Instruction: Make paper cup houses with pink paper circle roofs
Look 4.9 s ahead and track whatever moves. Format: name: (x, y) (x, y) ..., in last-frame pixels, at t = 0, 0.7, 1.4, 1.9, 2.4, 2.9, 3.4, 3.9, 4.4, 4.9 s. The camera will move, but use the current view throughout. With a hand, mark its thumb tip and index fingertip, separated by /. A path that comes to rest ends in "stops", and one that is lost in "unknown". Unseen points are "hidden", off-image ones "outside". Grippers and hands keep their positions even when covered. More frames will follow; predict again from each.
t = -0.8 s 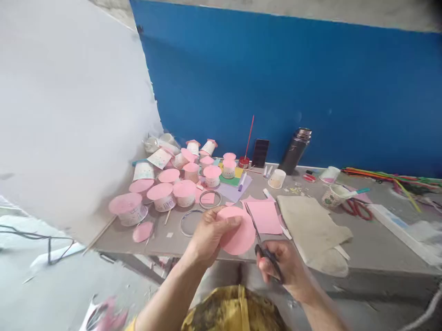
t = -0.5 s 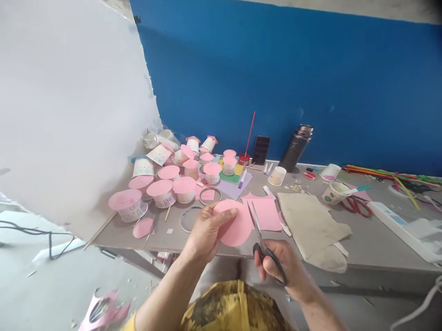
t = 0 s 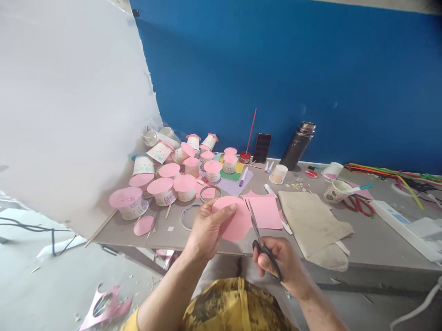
pink paper circle: (232, 218) (232, 216) (233, 212) (234, 206) (232, 204) (229, 209) (232, 207) (241, 204) (243, 208) (243, 211)
black-handled scissors: (258, 239) (258, 237) (283, 226) (311, 208) (308, 212) (306, 210) (301, 207) stops
left hand: (239, 204)/(234, 203) (238, 202)/(234, 200) (233, 199)/(233, 198) (219, 190)/(232, 193) (224, 190)/(229, 192) (228, 194)/(221, 192) (232, 190)/(226, 193) (225, 215)/(231, 192) (238, 208)/(234, 212) (239, 203)/(230, 204)
right hand: (256, 256)/(255, 265) (256, 253)/(254, 264) (271, 230)/(274, 242) (303, 216)/(315, 223) (308, 217)/(317, 220) (309, 217)/(319, 214) unknown

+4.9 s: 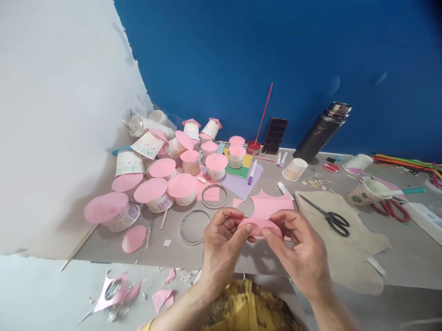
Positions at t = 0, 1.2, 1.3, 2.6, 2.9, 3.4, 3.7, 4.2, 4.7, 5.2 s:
pink paper circle: (259, 229) (264, 227) (266, 227) (264, 230) (265, 231) (265, 235) (261, 233) (270, 239) (258, 243) (244, 246)
left hand: (255, 222)/(242, 218) (267, 229)/(259, 236) (268, 229)/(260, 236) (268, 240)/(260, 248) (270, 243)/(264, 250) (272, 246)/(263, 255) (266, 246)/(257, 254) (256, 243)/(258, 249) (260, 239)/(253, 246) (240, 238)/(236, 247)
right hand: (266, 228)/(272, 224) (273, 219)/(274, 225) (274, 220)/(275, 225) (264, 234)/(264, 234) (263, 236)/(264, 236) (264, 243)/(261, 236) (278, 238)/(276, 220) (284, 247)/(283, 250) (284, 248)/(274, 248) (310, 216)/(310, 223)

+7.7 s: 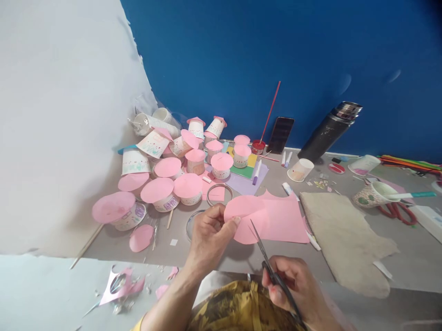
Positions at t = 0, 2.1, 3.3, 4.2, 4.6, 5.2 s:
pink paper circle: (247, 219) (254, 216) (262, 220) (257, 222) (253, 221) (260, 225)
black-handled scissors: (267, 262) hidden (339, 222) (337, 227) stops
left hand: (240, 218)/(230, 229) (251, 213)/(245, 219) (261, 224)/(255, 221) (257, 223)/(250, 223) (255, 221)/(242, 220) (247, 219)/(244, 209)

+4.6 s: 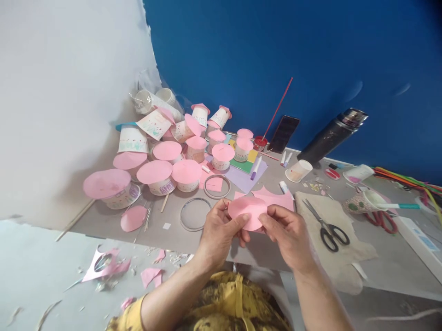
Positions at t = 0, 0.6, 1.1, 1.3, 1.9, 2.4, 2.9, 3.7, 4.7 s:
pink paper circle: (249, 213) (256, 217) (253, 230) (257, 225) (255, 226) (251, 225) (253, 225) (253, 227) (255, 228)
left hand: (252, 213)/(238, 211) (245, 210)/(241, 201) (260, 221)/(248, 220) (254, 222)/(244, 220) (257, 221)/(246, 224) (254, 222)/(246, 227) (258, 225)/(252, 234) (257, 226)/(251, 236) (253, 220)/(243, 226)
right hand: (260, 216)/(263, 229) (268, 215)/(262, 219) (264, 219)/(259, 223) (269, 214)/(265, 221) (263, 220)/(264, 233) (260, 223)/(256, 232) (261, 224)/(257, 233) (262, 224)/(258, 236) (269, 224)/(261, 230)

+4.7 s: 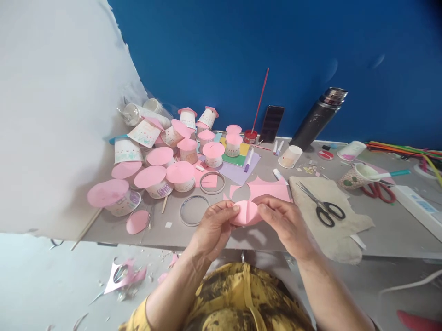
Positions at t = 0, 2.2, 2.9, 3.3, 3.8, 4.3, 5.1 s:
pink paper circle: (246, 213) (242, 207) (246, 207) (239, 199) (242, 196) (244, 203) (249, 211)
white glue stick with blue label: (280, 177) (280, 177) (280, 177) (277, 175) (275, 199) (274, 206) (279, 210)
left hand: (242, 206)/(236, 213) (239, 201)/(235, 199) (243, 200)/(238, 204) (234, 194)/(227, 202) (243, 194)/(237, 203) (247, 197)/(243, 209) (250, 204)/(243, 210)
right hand: (257, 207)/(253, 214) (359, 176)/(354, 182) (292, 173)/(291, 178) (277, 177)/(282, 177) (271, 203)/(269, 197) (268, 208)/(265, 201) (279, 213)/(271, 209)

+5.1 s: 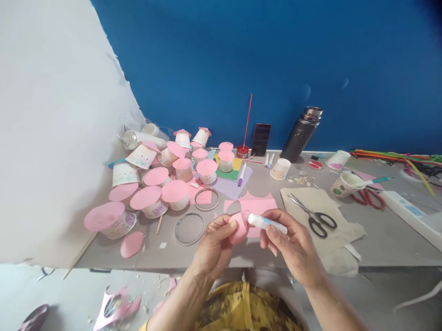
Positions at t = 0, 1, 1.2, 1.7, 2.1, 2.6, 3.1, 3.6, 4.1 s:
pink paper circle: (239, 227) (234, 234) (238, 231) (245, 234) (245, 233) (239, 237) (248, 243) (241, 238) (239, 234)
white glue stick with blue label: (267, 224) (261, 235) (261, 239) (264, 239) (262, 240) (287, 222) (269, 219) (259, 225) (272, 214)
left hand: (239, 221)/(234, 227) (239, 229)/(238, 237) (242, 231)/(242, 239) (246, 239)/(249, 243) (247, 238)/(250, 241) (241, 232)/(238, 242) (248, 237)/(242, 246) (250, 243)/(250, 239) (248, 238)/(249, 236)
right hand: (266, 228)/(260, 223) (259, 237)/(255, 232) (258, 238)/(250, 230) (256, 237)/(257, 235) (252, 237)/(256, 232) (282, 227)/(279, 213) (269, 221)/(261, 209) (250, 232)/(250, 219) (279, 212)/(269, 205)

